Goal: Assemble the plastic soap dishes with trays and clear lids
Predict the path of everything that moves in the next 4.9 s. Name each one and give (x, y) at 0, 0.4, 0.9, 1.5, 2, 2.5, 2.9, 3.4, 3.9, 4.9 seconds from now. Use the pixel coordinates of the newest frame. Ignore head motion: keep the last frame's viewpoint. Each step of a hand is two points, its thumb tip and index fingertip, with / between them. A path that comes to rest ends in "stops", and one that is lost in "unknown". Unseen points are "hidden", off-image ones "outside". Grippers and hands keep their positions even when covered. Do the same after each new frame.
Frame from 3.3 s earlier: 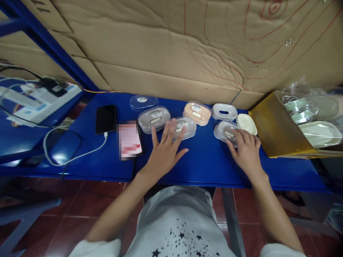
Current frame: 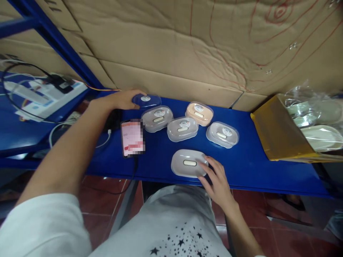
gray soap dish body: (190, 163) (190, 163) (191, 163) (189, 164) (191, 164) (211, 148) (222, 136) (219, 134) stops
gray soap dish body: (222, 135) (222, 135) (222, 135) (222, 135) (222, 135) (222, 135) (222, 135) (232, 117) (232, 113) (232, 113)
clear plastic lid: (147, 101) (153, 99) (192, 160) (190, 158) (192, 158) (214, 144) (228, 133) (233, 134) stops
clear plastic lid: (158, 115) (158, 115) (158, 115) (158, 115) (158, 115) (158, 115) (158, 115) (160, 112) (158, 102) (153, 96)
clear plastic lid: (183, 126) (183, 126) (183, 126) (183, 126) (183, 126) (184, 125) (189, 124) (191, 117) stops
clear plastic lid: (224, 132) (224, 132) (224, 132) (224, 132) (224, 132) (224, 132) (224, 132) (233, 115) (240, 112) hidden
left hand: (153, 103)/(147, 97) (154, 118)/(152, 106) (183, 175)/(188, 161) (182, 176)/(184, 167) (184, 176)/(187, 169) (175, 148)/(180, 136) (180, 142)/(182, 132) (160, 126)/(164, 111) (166, 118)/(167, 110) (164, 125)/(163, 120)
right hand: (201, 176)/(199, 163) (201, 175)/(203, 161) (200, 178)/(201, 166) (199, 179)/(198, 165) (200, 178)/(194, 168) (219, 161)/(218, 151) (227, 146)/(228, 136) (232, 124)/(231, 114) (238, 116)/(236, 112) (217, 134)/(214, 128)

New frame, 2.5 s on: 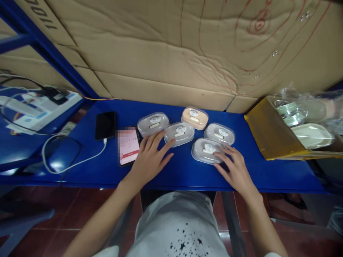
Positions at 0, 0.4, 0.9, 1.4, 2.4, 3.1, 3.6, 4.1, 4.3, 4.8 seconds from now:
gray soap dish body: (208, 151) (218, 139) (215, 137) (215, 137) (214, 137) (228, 114) (231, 126) (227, 134) stops
gray soap dish body: (153, 125) (153, 125) (156, 124) (157, 125) (156, 121) (152, 114) stops
gray soap dish body: (179, 134) (184, 134) (185, 133) (185, 133) (185, 133) (182, 134) (183, 132) (182, 126) (170, 111) (162, 112)
gray soap dish body: (220, 135) (220, 135) (225, 121) (224, 118) stops
clear plastic lid: (208, 148) (222, 137) (225, 137) stops
clear plastic lid: (154, 121) (154, 121) (156, 119) (154, 110) (143, 105) stops
clear plastic lid: (180, 131) (185, 130) (185, 123) stops
clear plastic lid: (221, 132) (221, 132) (227, 119) (233, 116) hidden hidden hidden hidden hidden hidden
left hand: (172, 154)/(177, 141) (177, 147)/(179, 137) (156, 133)/(160, 118) (162, 124)/(163, 117) (161, 131)/(160, 126) (172, 134)/(177, 129) (177, 137)/(181, 135) (177, 132)/(181, 130) (167, 122)/(172, 119) (163, 124)/(169, 116)
right hand: (217, 164)/(215, 154) (223, 149)/(223, 139) (227, 127)/(226, 118) (232, 119)/(230, 115) (213, 138)/(209, 132) (226, 124)/(221, 117) (226, 124)/(225, 125) (220, 120)/(222, 118) (218, 120)/(219, 118) (217, 122)/(219, 119)

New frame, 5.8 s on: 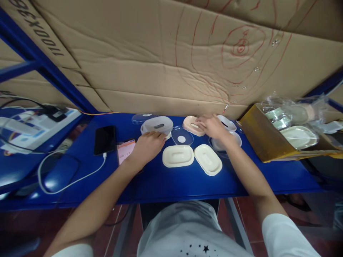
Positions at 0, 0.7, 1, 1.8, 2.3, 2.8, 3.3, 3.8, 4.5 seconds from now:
peach soap dish body: (194, 126) (195, 123) (206, 120) (208, 122) stops
gray soap dish body: (159, 126) (171, 117) stops
cream soap dish tray: (178, 156) (178, 156) (178, 156) (178, 156) (178, 156) (178, 156) (177, 163) (179, 168) (174, 166)
left hand: (163, 138)/(163, 140) (158, 143)/(159, 138) (157, 141)/(159, 132) (153, 147)/(170, 137) (139, 168)/(134, 149) (151, 176)/(145, 155) (178, 181)/(182, 171) (177, 181)/(179, 181) (168, 178)/(171, 177)
right hand: (201, 121)/(199, 118) (197, 125)/(198, 125) (211, 110)/(209, 113) (215, 176)/(202, 166) (222, 174)/(216, 162) (222, 173)/(217, 162) (219, 175)/(214, 163) (212, 170)/(208, 164) (210, 176)/(205, 170)

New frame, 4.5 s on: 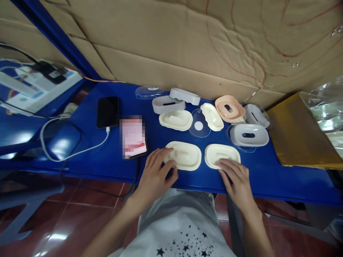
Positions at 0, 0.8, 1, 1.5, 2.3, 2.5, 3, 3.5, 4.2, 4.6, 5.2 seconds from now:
gray soap dish body: (249, 135) (256, 145) (262, 140) (243, 140) (243, 140) (243, 140) (239, 147) (261, 165) (266, 165) (263, 163) (256, 149)
cream soap dish tray: (183, 156) (180, 154) (181, 153) (181, 153) (181, 153) (180, 153) (181, 154) (181, 153) (181, 156) (181, 155) (182, 163)
clear plastic lid: (243, 144) (243, 144) (243, 144) (251, 153) (258, 153) (274, 160) (217, 118) (224, 135) (225, 133) stops
left hand: (175, 166)/(178, 165) (181, 166)/(183, 162) (181, 166)/(183, 162) (181, 166)/(183, 162) (181, 166)/(183, 162) (181, 166)/(183, 162) (180, 166)/(183, 162) (181, 166)/(183, 162) (182, 168)/(184, 165) (182, 168)/(184, 165) (185, 175)/(185, 169)
right hand: (221, 171)/(216, 164) (252, 157)/(252, 150) (251, 149)/(251, 142) (240, 155)/(249, 143) (272, 166)/(263, 156) (295, 168)/(285, 159) (237, 133)/(229, 127) (255, 168)/(257, 156) (235, 151)/(228, 141) (250, 172)/(252, 159) (243, 155)/(245, 144)

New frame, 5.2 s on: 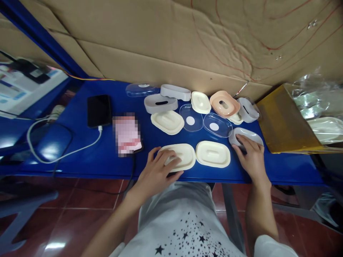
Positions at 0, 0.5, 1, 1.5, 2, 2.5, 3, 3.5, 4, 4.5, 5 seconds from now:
gray soap dish body: (246, 139) (248, 132) (252, 132) (200, 149) (184, 153) (183, 155) (182, 155) (184, 151) (188, 149) (186, 153) (185, 153)
cream soap dish tray: (213, 154) (230, 147) (236, 148) stops
cream soap dish tray: (177, 157) (185, 159) (183, 154) (175, 156) hidden hidden hidden hidden hidden hidden hidden
clear plastic lid: (218, 125) (218, 125) (218, 125) (218, 125) (218, 125) (218, 124) (203, 147) (185, 146) (188, 145) (186, 150) (185, 150)
left hand: (180, 168)/(181, 163) (182, 171)/(186, 165) (179, 167)/(183, 161) (188, 176)/(193, 163) (172, 167)/(173, 160) (176, 170)/(171, 161) (180, 173)/(186, 164) (179, 166)/(183, 154) (180, 164)/(186, 148) (179, 166)/(183, 153) (177, 165)/(177, 151)
right hand: (235, 146)/(236, 135) (224, 159)/(218, 151) (252, 141)/(249, 135) (206, 168)/(196, 162) (197, 167)/(188, 161) (208, 144)/(203, 135) (216, 141)/(207, 141) (187, 155)/(182, 137) (194, 163)/(191, 136) (194, 168)/(185, 149) (192, 168)/(182, 149)

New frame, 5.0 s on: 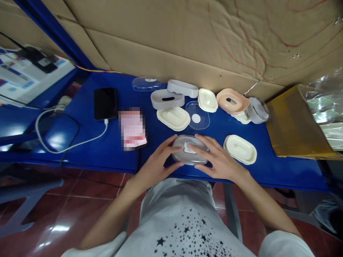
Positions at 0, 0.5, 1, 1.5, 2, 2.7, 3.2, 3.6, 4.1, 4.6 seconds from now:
peach soap dish body: (232, 101) (232, 101) (232, 101) (232, 101) (232, 101) (232, 101) (233, 102) (261, 136) (235, 155) (196, 161)
gray soap dish body: (190, 151) (191, 151) (185, 149) (179, 148) (178, 148) (173, 128) stops
cream soap dish tray: (241, 149) (241, 149) (241, 149) (241, 149) (241, 149) (241, 149) (242, 150) (222, 156) (194, 160) hidden
cream soap dish tray: (173, 118) (173, 118) (173, 118) (175, 118) (191, 119) (233, 125) stops
clear plastic lid: (190, 148) (191, 148) (185, 146) (179, 145) (178, 145) (173, 124) stops
left hand: (181, 162)/(182, 149) (184, 163)/(186, 149) (176, 162)/(177, 149) (174, 160)/(171, 149) (176, 160)/(170, 150) (205, 150)/(216, 138) (222, 166)/(231, 155) (208, 171)/(218, 167) (186, 172)/(194, 158) (187, 177)/(194, 154)
right hand: (196, 166)/(188, 147) (198, 166)/(191, 148) (204, 143)/(197, 126) (197, 132)/(189, 123) (206, 127)/(199, 125) (243, 138)/(241, 129) (230, 113)/(228, 109) (285, 138)/(279, 128) (238, 170)/(240, 153) (205, 175)/(196, 163)

